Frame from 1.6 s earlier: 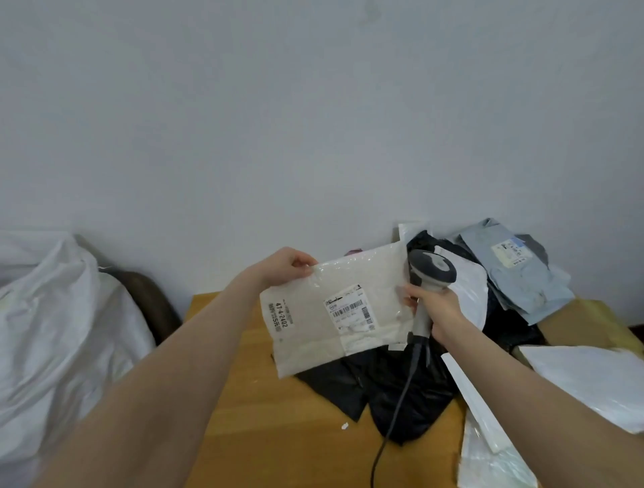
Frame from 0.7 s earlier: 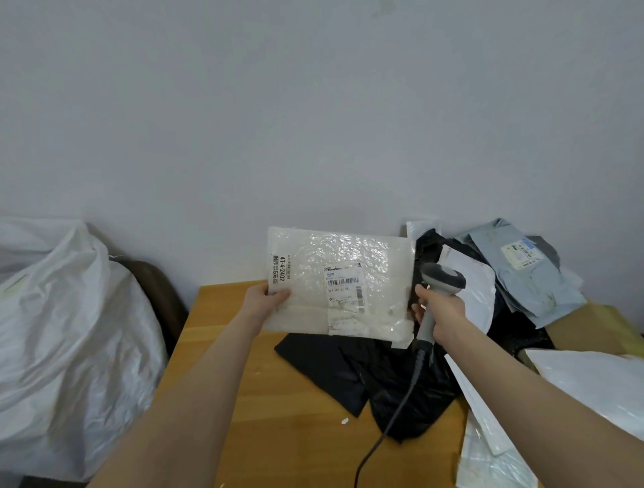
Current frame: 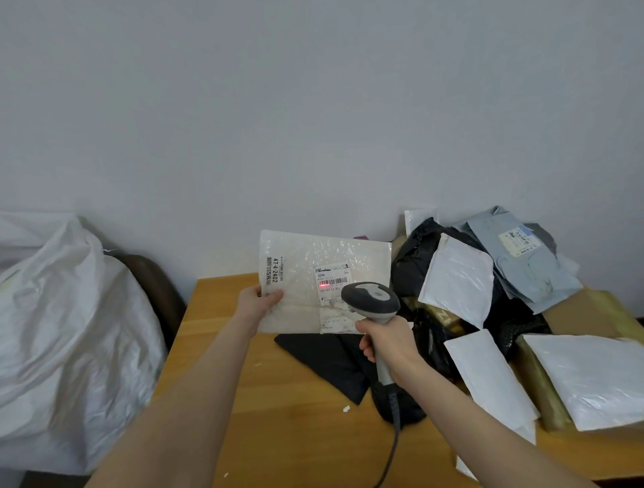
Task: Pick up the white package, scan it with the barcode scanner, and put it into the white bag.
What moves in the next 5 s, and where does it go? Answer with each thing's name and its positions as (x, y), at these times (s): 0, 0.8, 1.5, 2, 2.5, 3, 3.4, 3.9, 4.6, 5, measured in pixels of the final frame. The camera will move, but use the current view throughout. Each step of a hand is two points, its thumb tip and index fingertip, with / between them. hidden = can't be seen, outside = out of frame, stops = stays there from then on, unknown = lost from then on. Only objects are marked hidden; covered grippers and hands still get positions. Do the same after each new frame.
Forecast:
gray barcode scanner: (374, 310) (334, 300) (156, 224) (43, 221) (97, 238) (247, 283) (414, 345) (507, 310) (541, 279) (506, 267)
large off-white package: (324, 282) (290, 274) (0, 202) outside outside outside stops
small white package with 010 label: (458, 280) (458, 280) (458, 280) (458, 280) (458, 280) (458, 280) (458, 280) (459, 284) (450, 244) (408, 276)
left hand: (281, 295)/(278, 289) (247, 287)/(245, 283) outside outside outside (201, 259)/(203, 235) (347, 320)/(347, 291) (439, 288)/(419, 265) (413, 232)/(419, 232) (399, 242)/(407, 238)
right hand: (359, 329)/(359, 337) (316, 317)/(316, 323) (137, 238)/(139, 246) (24, 229)/(27, 239) (78, 243)/(81, 249) (230, 284)/(228, 292) (390, 341)/(389, 352) (484, 307)/(483, 315) (520, 267)/(515, 278) (478, 266)/(485, 267)

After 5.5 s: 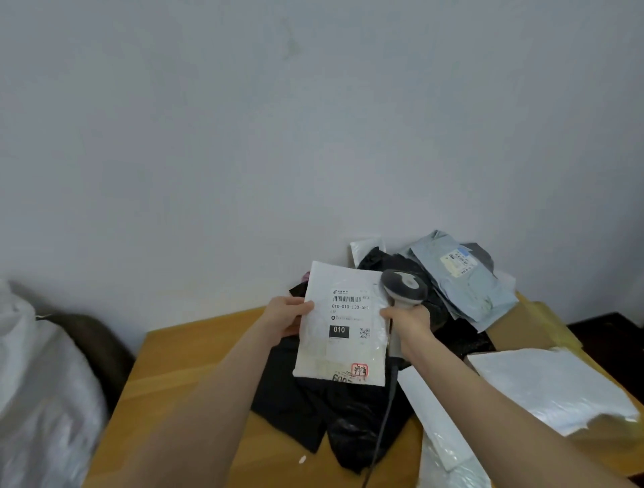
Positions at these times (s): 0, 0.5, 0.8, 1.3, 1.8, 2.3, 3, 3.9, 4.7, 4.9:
gray barcode scanner: (404, 298) (340, 309) (328, 312) (322, 311) (300, 312) (227, 294) outside (195, 302) (386, 305) (386, 303)
small white package with 010 label: (344, 324) (297, 307) (292, 306) (289, 306) (275, 309) (195, 303) outside outside stops
left hand: (314, 306)/(315, 306) (270, 297)/(271, 295) (265, 297)/(264, 295) (261, 297)/(260, 295) (244, 300)/(245, 298) (153, 299)/(156, 297) outside (152, 288)/(161, 273) (341, 293)/(321, 292) (339, 292)/(329, 292)
right hand: (382, 313)/(389, 310) (322, 324)/(322, 328) (311, 329)/(311, 331) (305, 331)/(305, 331) (283, 332)/(283, 333) (208, 311)/(209, 313) outside (179, 313)/(177, 315) (370, 310)/(368, 314) (370, 308)/(369, 311)

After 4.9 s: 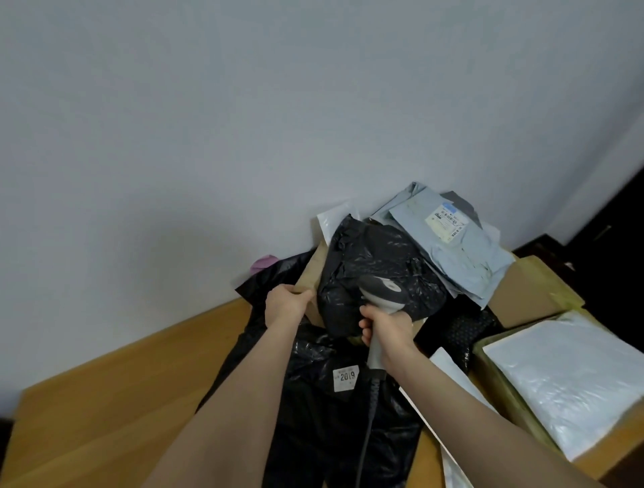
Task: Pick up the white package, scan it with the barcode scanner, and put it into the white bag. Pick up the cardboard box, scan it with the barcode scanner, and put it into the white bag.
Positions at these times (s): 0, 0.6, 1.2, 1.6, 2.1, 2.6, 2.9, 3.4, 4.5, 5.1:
gray barcode scanner: (382, 303) (330, 331) (302, 348) (321, 341) (308, 347) (279, 347) (255, 353) (215, 370) (92, 476) (150, 480)
small flat cardboard box: (313, 281) (282, 340) (275, 334) (281, 350) (264, 357) (201, 335) (164, 390) (93, 421) (114, 427) outside
left hand: (309, 288)/(294, 287) (266, 342)/(265, 328) (253, 344)/(244, 340) (260, 344)/(248, 333) (243, 363)/(239, 361) (192, 370)/(190, 362) (92, 349)/(75, 345) (26, 405)/(45, 397) (93, 458)/(96, 439) outside
right hand: (361, 311)/(362, 318) (308, 339)/(309, 346) (281, 354)/(288, 350) (299, 346)/(307, 346) (284, 352)/(292, 351) (239, 356)/(260, 348) (219, 385)/(234, 371) (182, 392)/(197, 382) outside outside/(143, 472)

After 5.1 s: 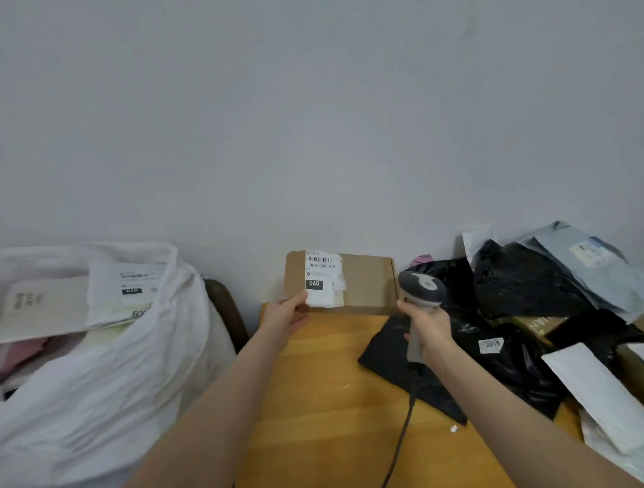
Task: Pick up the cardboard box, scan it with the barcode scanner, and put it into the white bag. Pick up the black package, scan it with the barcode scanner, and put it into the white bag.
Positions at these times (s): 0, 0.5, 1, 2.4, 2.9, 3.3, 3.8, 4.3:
gray barcode scanner: (422, 299) (255, 263) (178, 255) (370, 322) (539, 378) (534, 347) (537, 336) (487, 302)
small flat cardboard box: (340, 283) (193, 242) (103, 293) (84, 288) stops
glossy black package: (508, 367) (508, 367) (508, 367) (508, 367) (508, 367) (484, 372) (473, 363) (414, 288)
left hand: (308, 296)/(303, 301) (115, 261)/(114, 275) outside (302, 290)/(308, 271) (440, 357)/(439, 333) (456, 360)/(434, 334) (440, 327)/(434, 328) (402, 321)/(411, 322)
right hand: (396, 301)/(408, 304) (231, 275)/(242, 272) (159, 267)/(170, 269) (344, 323)/(343, 332) (508, 374)/(509, 384) (511, 346)/(511, 353) (514, 338)/(517, 344) (466, 306)/(471, 313)

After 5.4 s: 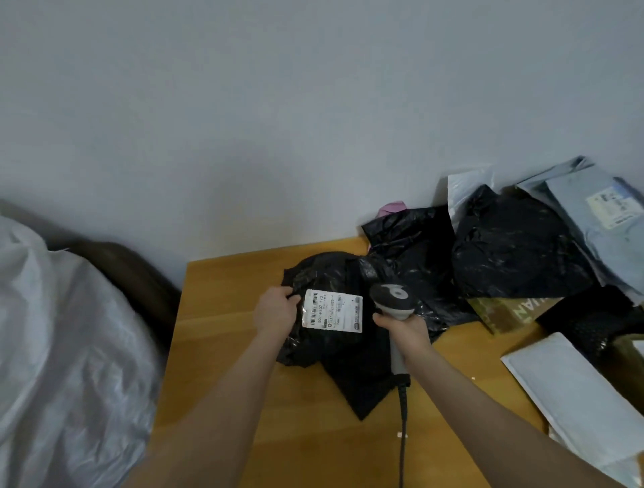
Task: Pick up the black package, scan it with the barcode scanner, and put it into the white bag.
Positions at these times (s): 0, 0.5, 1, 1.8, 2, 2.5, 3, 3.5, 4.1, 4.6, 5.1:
gray barcode scanner: (393, 308) (419, 265) (478, 259) (478, 289) (461, 318) (445, 337) (431, 332) (351, 251) outside outside outside
glossy black package: (330, 310) (334, 301) (373, 266) (357, 254) (353, 253) (339, 257) (333, 255) (276, 218) outside outside outside
left hand: (296, 292)/(288, 287) (341, 242)/(345, 241) (346, 277)/(329, 278) (354, 271)/(348, 265) (349, 271)/(344, 267) (337, 274)/(329, 273) (329, 273)/(321, 271) (246, 232)/(240, 224) outside outside outside
right hand: (370, 316)/(381, 315) (384, 285)/(395, 271) (436, 272)/(452, 269) (445, 299)/(446, 306) (425, 331)/(427, 346) (411, 358)/(416, 373) (397, 351)/(399, 364) (317, 264)/(321, 273) outside outside outside

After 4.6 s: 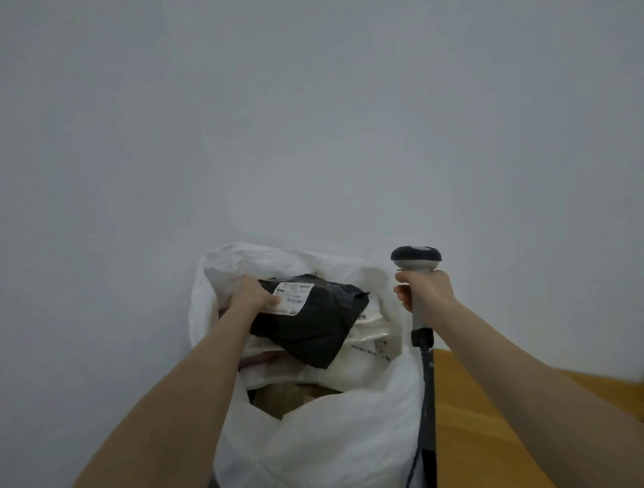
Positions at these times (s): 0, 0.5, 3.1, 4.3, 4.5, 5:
gray barcode scanner: (417, 268) (487, 322) outside outside outside outside
glossy black package: (310, 317) (304, 290) stops
left hand: (278, 302)/(252, 289) (402, 280)/(399, 251) outside outside outside outside
right hand: (398, 279)/(399, 280) (459, 322)/(462, 328) outside outside outside outside

